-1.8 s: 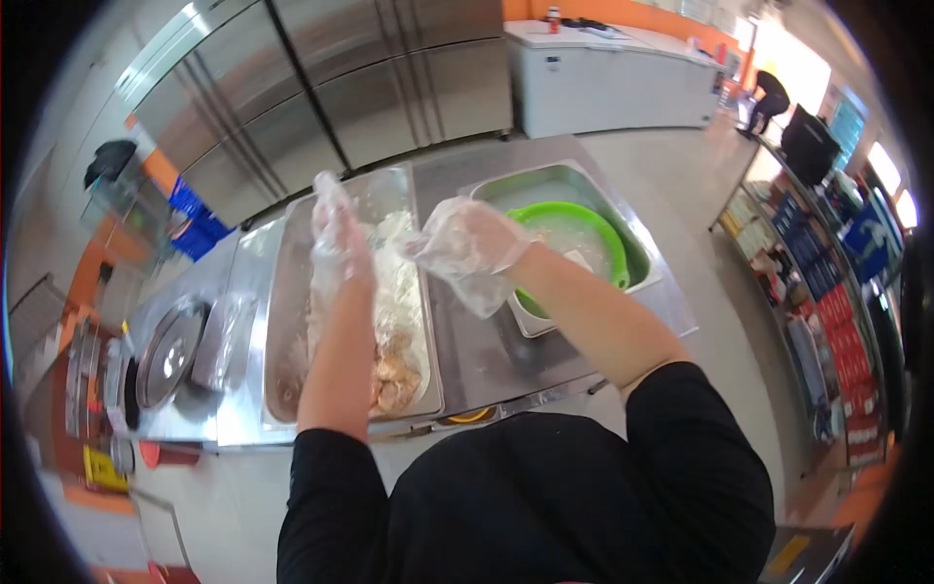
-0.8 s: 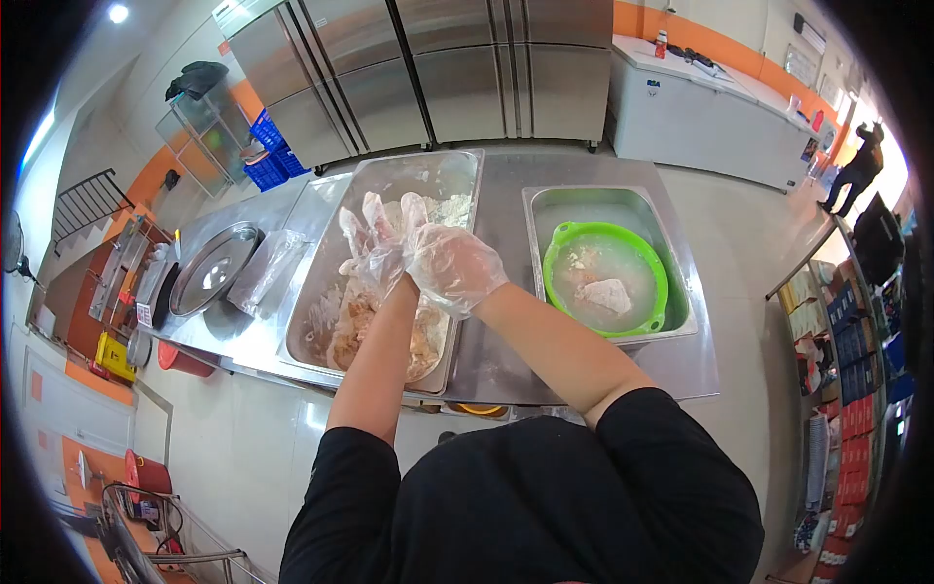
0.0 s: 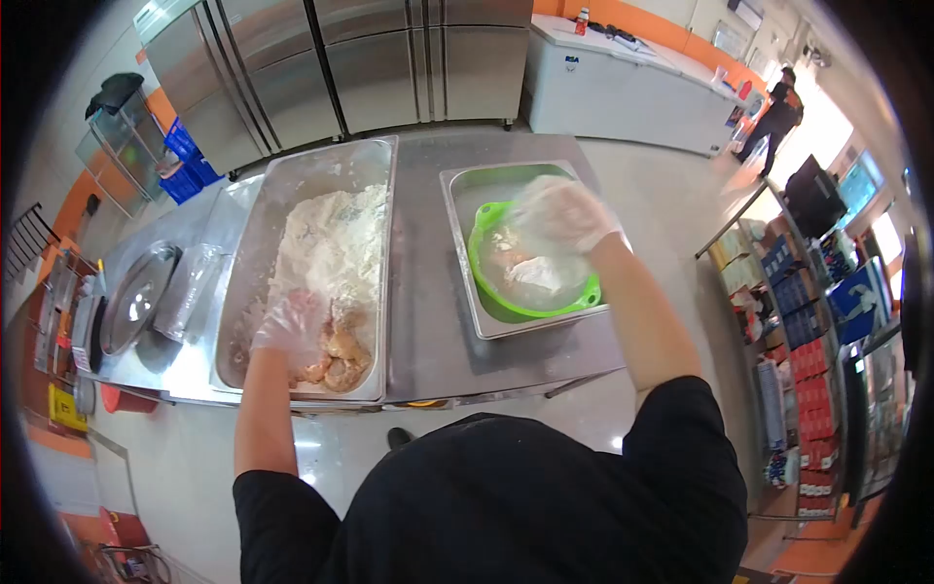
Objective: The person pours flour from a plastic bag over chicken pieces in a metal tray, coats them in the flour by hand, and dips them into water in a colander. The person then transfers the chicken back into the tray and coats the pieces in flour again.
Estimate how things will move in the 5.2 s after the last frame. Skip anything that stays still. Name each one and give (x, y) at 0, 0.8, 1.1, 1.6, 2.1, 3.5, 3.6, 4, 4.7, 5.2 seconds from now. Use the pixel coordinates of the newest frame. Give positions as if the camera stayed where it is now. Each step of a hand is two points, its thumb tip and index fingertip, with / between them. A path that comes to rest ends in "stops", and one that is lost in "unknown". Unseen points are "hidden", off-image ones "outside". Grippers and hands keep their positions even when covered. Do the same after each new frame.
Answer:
green plastic colander: (531, 263) (529, 249) (526, 240) (541, 231) (540, 238) (539, 219) (534, 223) (528, 218) (540, 212) (459, 158)
batch of chicken pieces: (525, 264) (514, 258) (514, 239) (528, 243) (520, 254) (525, 233) (517, 240) (514, 223) (545, 224) (457, 174)
left hand: (305, 276)/(315, 260) (310, 262)/(314, 241) (316, 246)/(320, 227) (308, 264)/(312, 247) (322, 283)/(320, 267) (474, 217)/(475, 206) (471, 212)/(471, 203) (470, 204)/(470, 191) (479, 194)/(481, 190) (348, 180)/(358, 184)
right hand: (538, 216)/(538, 216) (559, 198)/(573, 194) (558, 195)/(572, 193) (580, 209)/(587, 205) (588, 209)/(597, 213) (605, 197)/(604, 203) (597, 194)/(599, 201) (588, 209)/(593, 222) (605, 196)/(608, 216) (516, 101)/(519, 102)

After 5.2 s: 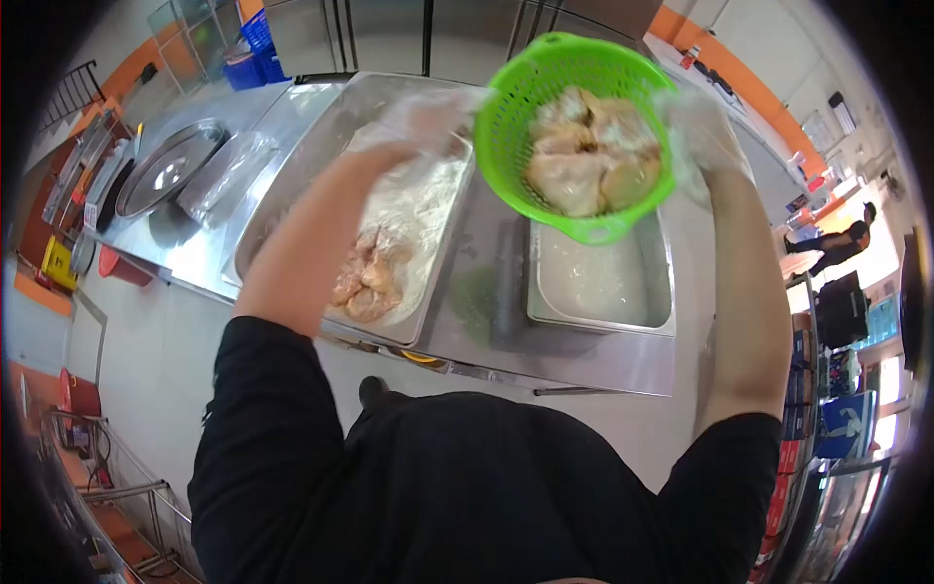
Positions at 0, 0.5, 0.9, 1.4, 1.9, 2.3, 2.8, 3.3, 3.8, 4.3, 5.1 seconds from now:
green plastic colander: (576, 137) (380, 125) (403, 75) (609, 236) (585, 239) stops
batch of chicken pieces: (590, 152) (414, 140) (391, 195) (391, 195) (391, 195) (391, 195) (391, 195) (391, 195) (391, 195) (391, 195) (400, 182)
pile of raw chicken pieces: (368, 277) (368, 277) (368, 277) (368, 277) (368, 277) (368, 277) (368, 277) (368, 277) (368, 277) (311, 256) hidden
left hand: (465, 112)/(469, 120) (275, 178)/(282, 152) (296, 182)/(308, 154) (302, 240)/(315, 233) (290, 211)/(316, 188) (307, 240)/(323, 219) (290, 201)/(296, 201) (295, 199)/(305, 198) (301, 191)/(313, 176) (317, 258)/(314, 257) (315, 193)/(321, 185)
right hand: (657, 111)/(655, 112) (370, 97)/(375, 94) (416, 55)/(427, 55) (669, 250)/(678, 265) (313, 114)/(356, 81) (285, 169)/(323, 107) (425, 115)/(444, 116) (359, 153)/(358, 148) (360, 210)/(362, 209) (389, 295)/(402, 297) (389, 213)/(406, 217)

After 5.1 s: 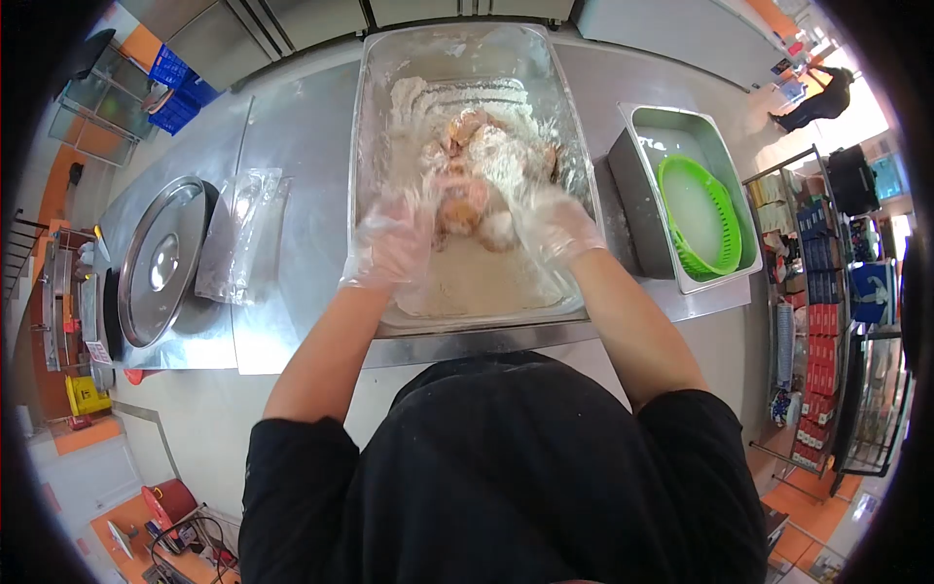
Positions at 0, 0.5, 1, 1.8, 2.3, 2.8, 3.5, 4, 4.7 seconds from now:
batch of chicken pieces: (482, 172) (484, 164) (481, 160) (480, 183) (470, 187) (481, 212) (464, 201) (478, 221) (474, 216)
left hand: (420, 232)/(415, 217) (473, 213)/(457, 230) (458, 174)/(437, 195) (442, 145)/(428, 163) (448, 208)/(444, 201) (429, 244)/(432, 228) (416, 239)/(421, 225) (418, 226)/(418, 213) (424, 225)/(422, 222)
right hand: (524, 229)/(535, 224) (460, 254)/(467, 248) (497, 166)/(482, 179) (489, 105)/(509, 112) (475, 206)/(478, 197) (404, 106)/(416, 102) (418, 95)/(414, 100) (503, 149)/(511, 146) (632, 78)/(633, 76)

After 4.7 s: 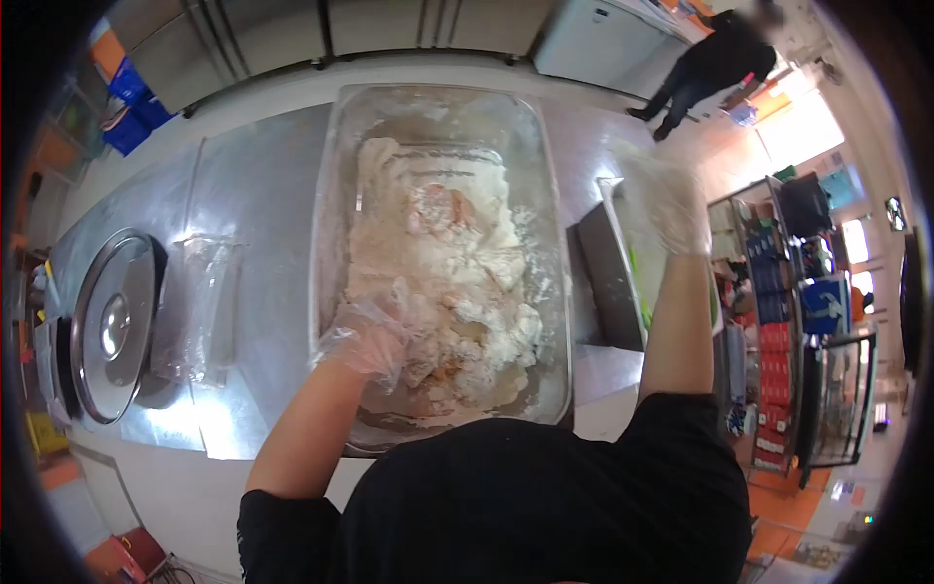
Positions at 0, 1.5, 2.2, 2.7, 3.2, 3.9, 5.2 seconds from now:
batch of chicken pieces: (452, 314) (442, 339) (444, 341) (444, 341) (452, 333) (440, 330) (457, 309)
left hand: (401, 327)/(397, 320) (396, 296)/(383, 268) (401, 278)/(393, 260) (439, 307)/(449, 282) (414, 292)/(411, 266) (330, 240)/(334, 236) (434, 343)/(417, 348)
right hand: (627, 170)/(627, 166) (403, 278)/(392, 274) (388, 228)/(374, 202) (381, 221)/(368, 197) (459, 175)/(458, 163) (404, 236)/(402, 228) (496, 332)/(490, 326)

